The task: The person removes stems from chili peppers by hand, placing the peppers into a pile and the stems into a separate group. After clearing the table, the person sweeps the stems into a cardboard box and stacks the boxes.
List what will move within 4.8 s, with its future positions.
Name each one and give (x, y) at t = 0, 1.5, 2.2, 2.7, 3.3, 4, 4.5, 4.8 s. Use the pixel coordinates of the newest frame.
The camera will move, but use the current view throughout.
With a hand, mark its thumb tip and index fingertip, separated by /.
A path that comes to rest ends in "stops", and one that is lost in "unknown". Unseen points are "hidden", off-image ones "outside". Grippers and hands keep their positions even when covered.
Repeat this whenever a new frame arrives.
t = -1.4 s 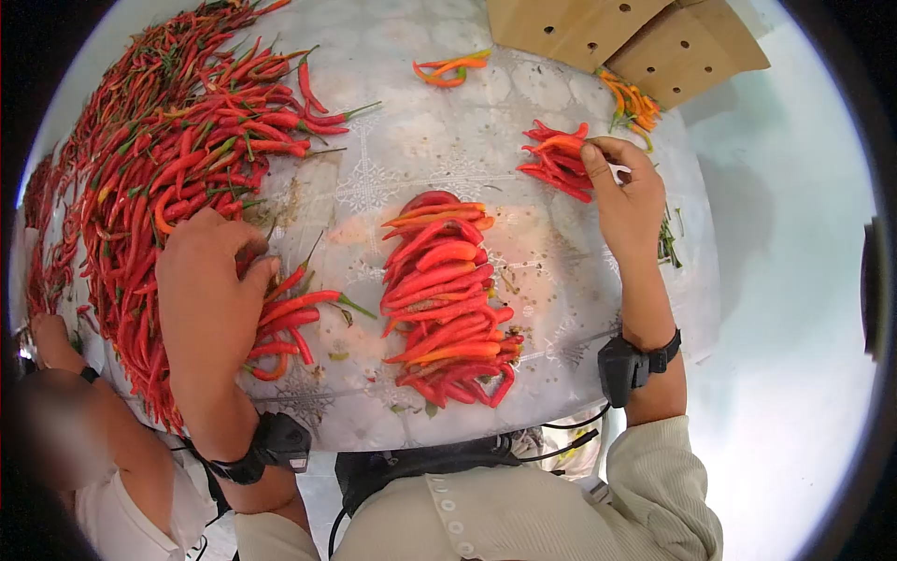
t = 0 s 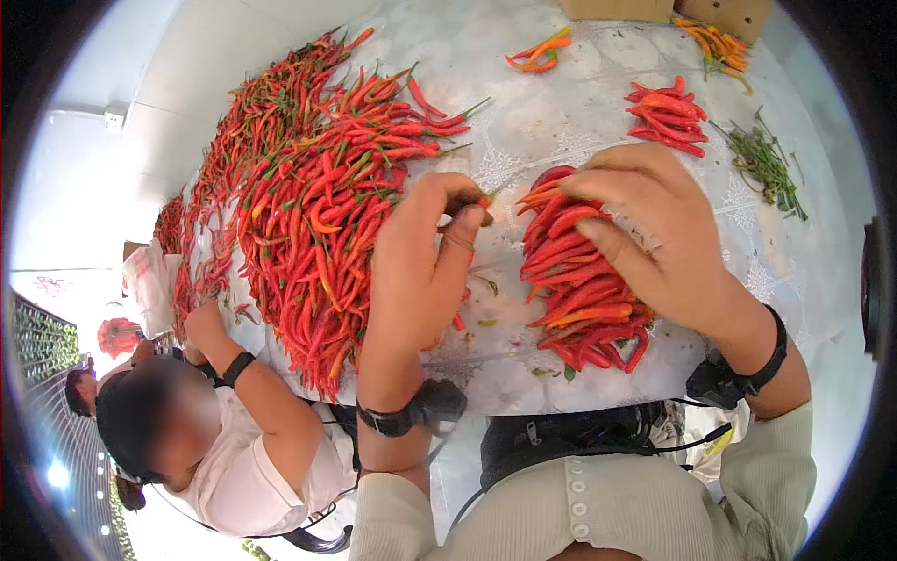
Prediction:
orange-red chili pepper: (481, 206) hidden (534, 216) (571, 241) (571, 204) stops
green chili stem: (492, 195) hidden (755, 87) hidden hidden hidden hidden hidden
left hand: (479, 208)/(473, 193) (576, 301)/(575, 281) (519, 213)/(535, 206) (558, 252)/(541, 216) (522, 228)/(514, 206) (536, 239)/(527, 221) (385, 238)/(373, 223) (402, 247)/(393, 224)
right hand: (589, 226)/(577, 185) (596, 286)/(599, 271) (755, 81)/(761, 79) (580, 258)/(570, 217) (608, 203)/(607, 178) (608, 210)/(608, 192) (615, 191)/(615, 174) (620, 191)/(620, 174)

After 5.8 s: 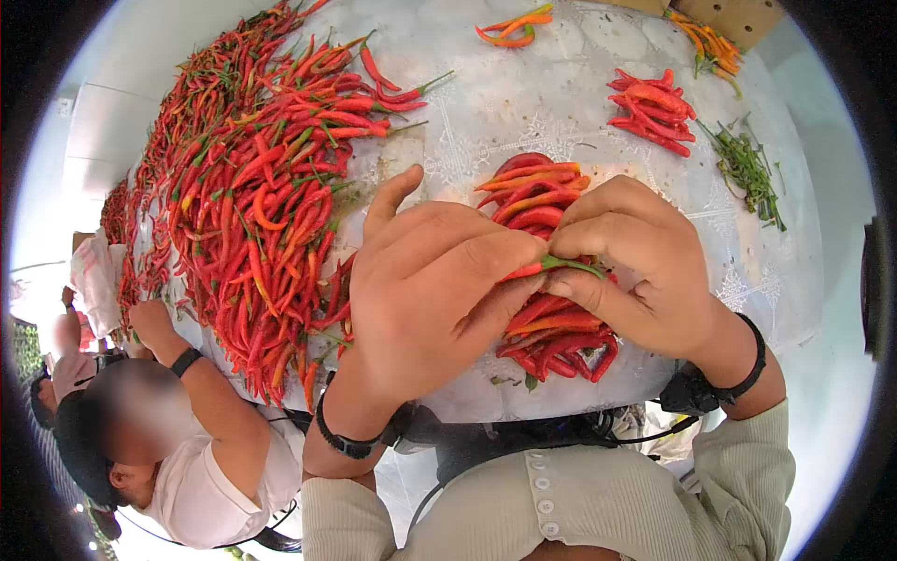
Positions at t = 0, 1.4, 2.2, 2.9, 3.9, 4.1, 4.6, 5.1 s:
plump red chili pepper: (516, 272) (521, 260) (525, 282) (534, 302) (545, 238) (536, 249) (538, 217) (540, 220)
curved green chili stem: (572, 264) (565, 238) (574, 274) (578, 299) hidden hidden hidden hidden
left hand: (521, 280)/(526, 252) (515, 283)/(501, 231) (535, 295)/(537, 259) (536, 317)/(550, 287) (540, 253)/(530, 222) (541, 264)/(530, 226) (347, 230)/(340, 214) (366, 251)/(360, 231)
right hand: (553, 287)/(560, 246) (573, 251)/(562, 225) (579, 280)/(575, 256) (589, 306)/(583, 287) (600, 256)/(595, 212) (577, 265)/(577, 232) (593, 218)/(592, 200) (601, 206)/(602, 189)

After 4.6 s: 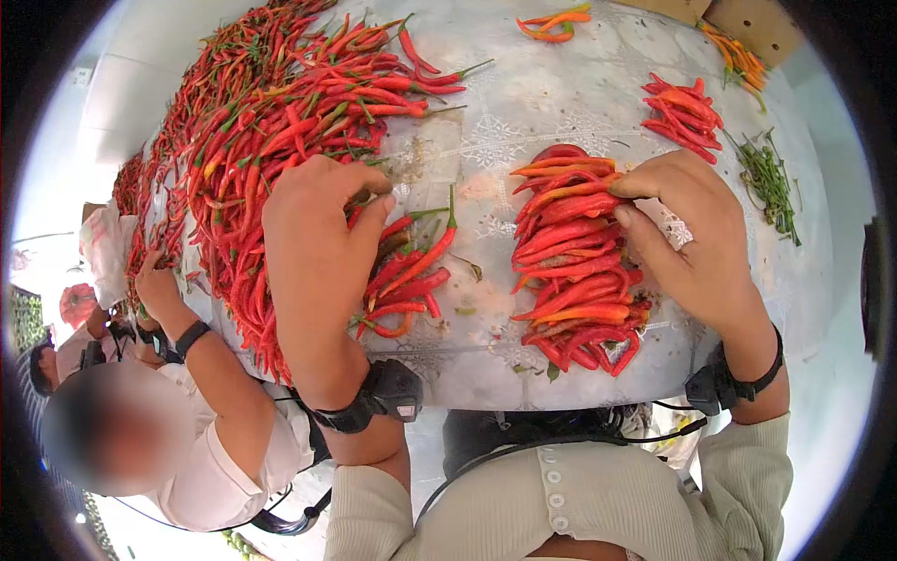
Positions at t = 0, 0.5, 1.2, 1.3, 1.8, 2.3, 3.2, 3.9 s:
long dark red chili pepper: (391, 230) (400, 225) (567, 256) (568, 259) (562, 248) (568, 263) (568, 280) (572, 268)
green chili stem: (425, 212) (428, 213) (620, 253) (607, 256) (626, 243) (609, 255) (664, 242) hidden
left hand: (381, 205)/(375, 188) (397, 229)/(392, 208) (576, 271)/(568, 242) (579, 275)/(575, 244) (572, 271)/(557, 174) (576, 272)/(580, 240) (590, 296)/(593, 267) (582, 275)/(582, 239)
right hand: (628, 213)/(630, 194) (637, 201)/(640, 184) (618, 266)/(623, 230) (613, 273)/(617, 238) (622, 254)/(631, 228) (609, 270)/(624, 238) (675, 242)/(663, 239) (655, 224)/(646, 188)

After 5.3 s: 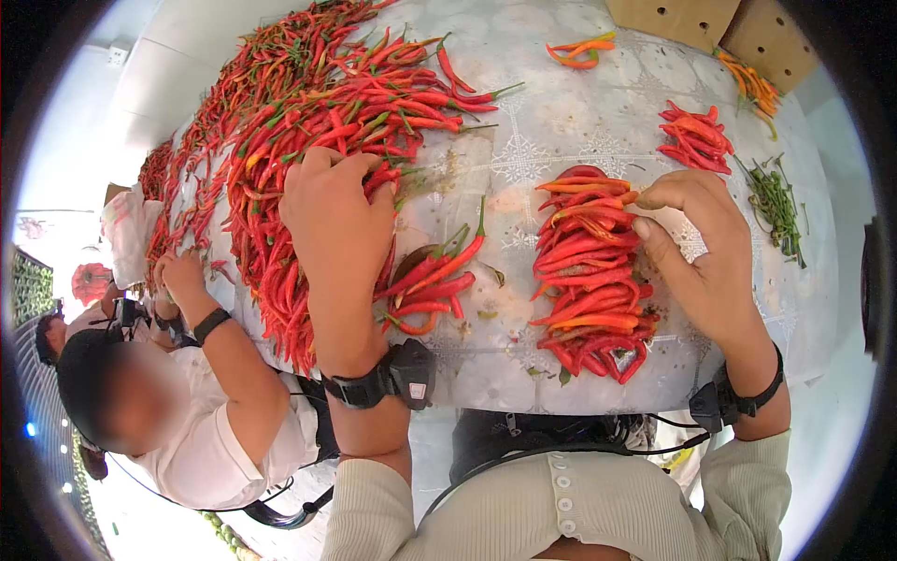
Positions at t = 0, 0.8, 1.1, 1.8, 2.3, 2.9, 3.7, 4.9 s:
curved red chili pepper: (377, 178) (584, 260) (586, 263) (575, 276) (583, 282) (568, 236) (583, 265) (717, 155)
wrinkled red chili pepper: hidden hidden (485, 184) (485, 184) (485, 184) (485, 184) (485, 184) (466, 170)
green chili stem: (408, 170) (639, 254) (633, 265) (622, 281) (626, 291) (768, 117) hidden hidden
left hand: (376, 185)/(368, 163) (590, 269)/(595, 242) (596, 278)/(603, 244) (594, 296)/(604, 260) (600, 304)/(608, 273) (586, 257)/(588, 224) (581, 267)/(589, 234) (472, 171)/(450, 161)
right hand: (648, 226)/(650, 205) (626, 273)/(634, 231) (628, 278)/(641, 247) (629, 287)/(637, 268) (632, 297)/(638, 280) (778, 140)/(778, 129) (622, 264)/(622, 247) (718, 140)/(721, 131)

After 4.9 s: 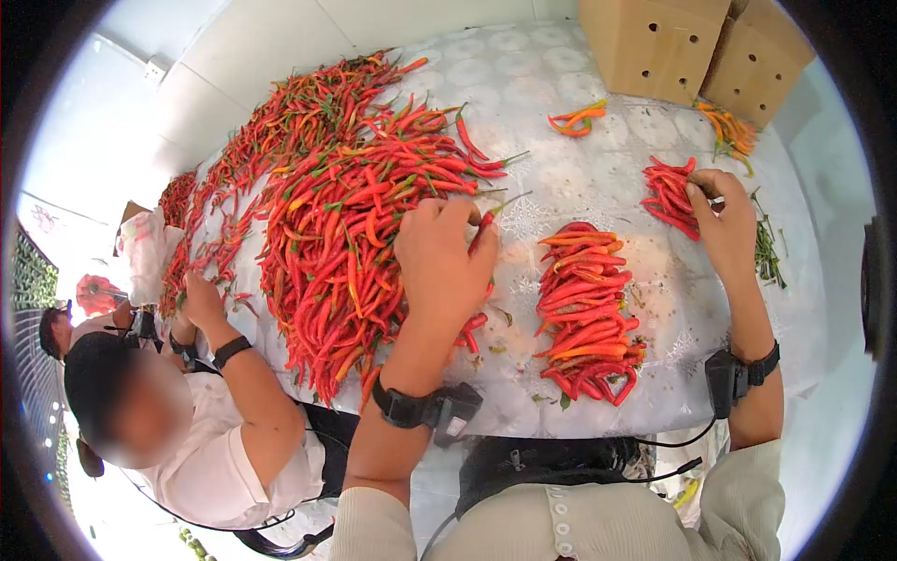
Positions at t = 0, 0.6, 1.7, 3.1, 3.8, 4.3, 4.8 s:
orange-red chili pepper: (586, 241) (586, 241) (586, 241) (586, 241) (587, 245) (572, 215) (560, 191)
wrinkled red chili pepper: (482, 227) (572, 280) (571, 313) (566, 293) hidden hidden hidden
thin green chili stem: (509, 202) (612, 274) (606, 318) hidden hidden hidden hidden
left hand: (487, 228)/(469, 219) (579, 292)/(571, 265) (587, 332)/(595, 304) (558, 303)/(573, 263) (545, 254)/(545, 237) (505, 239)/(507, 220) (442, 307)/(426, 294)
right hand: (692, 187)/(695, 178) (609, 289)/(613, 259) (610, 322)/(615, 308) (587, 313)/(595, 281) (630, 250)/(624, 233) (630, 233)/(620, 218) (644, 234)/(638, 220)

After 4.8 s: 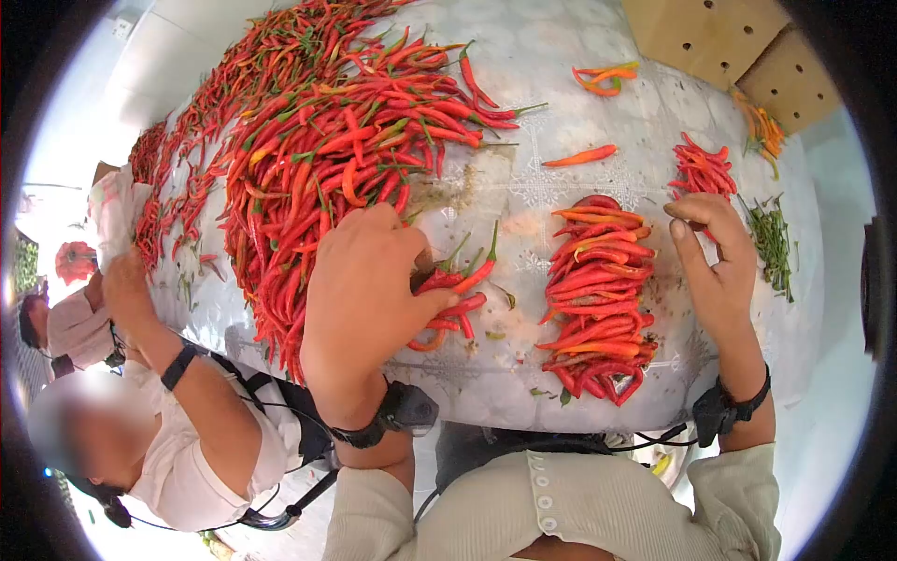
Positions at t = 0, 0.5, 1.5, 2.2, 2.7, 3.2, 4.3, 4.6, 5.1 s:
large red chili pepper: (432, 282) (533, 282) (565, 305) (579, 332) (620, 310) (579, 284) (631, 254) (624, 236) (673, 162)
long green chili stem: (454, 254) (597, 257) (616, 306) (625, 344) (691, 269) hidden hidden hidden hidden
left hand: (435, 286)/(417, 271) (551, 297)/(541, 265) (608, 319)/(606, 299) (608, 364)/(610, 336) (626, 316)/(620, 295) (588, 252)/(593, 228) (568, 254)/(547, 187) (564, 237)/(538, 185) (541, 227)/(525, 177)
right hand: (678, 227)/(674, 210) (652, 275)/(659, 237) (613, 324)/(632, 298) (625, 354)/(638, 330) (693, 271)/(689, 257) (747, 190)/(746, 168) (646, 277)/(657, 243) (648, 250)/(655, 231) (706, 188)/(710, 173)

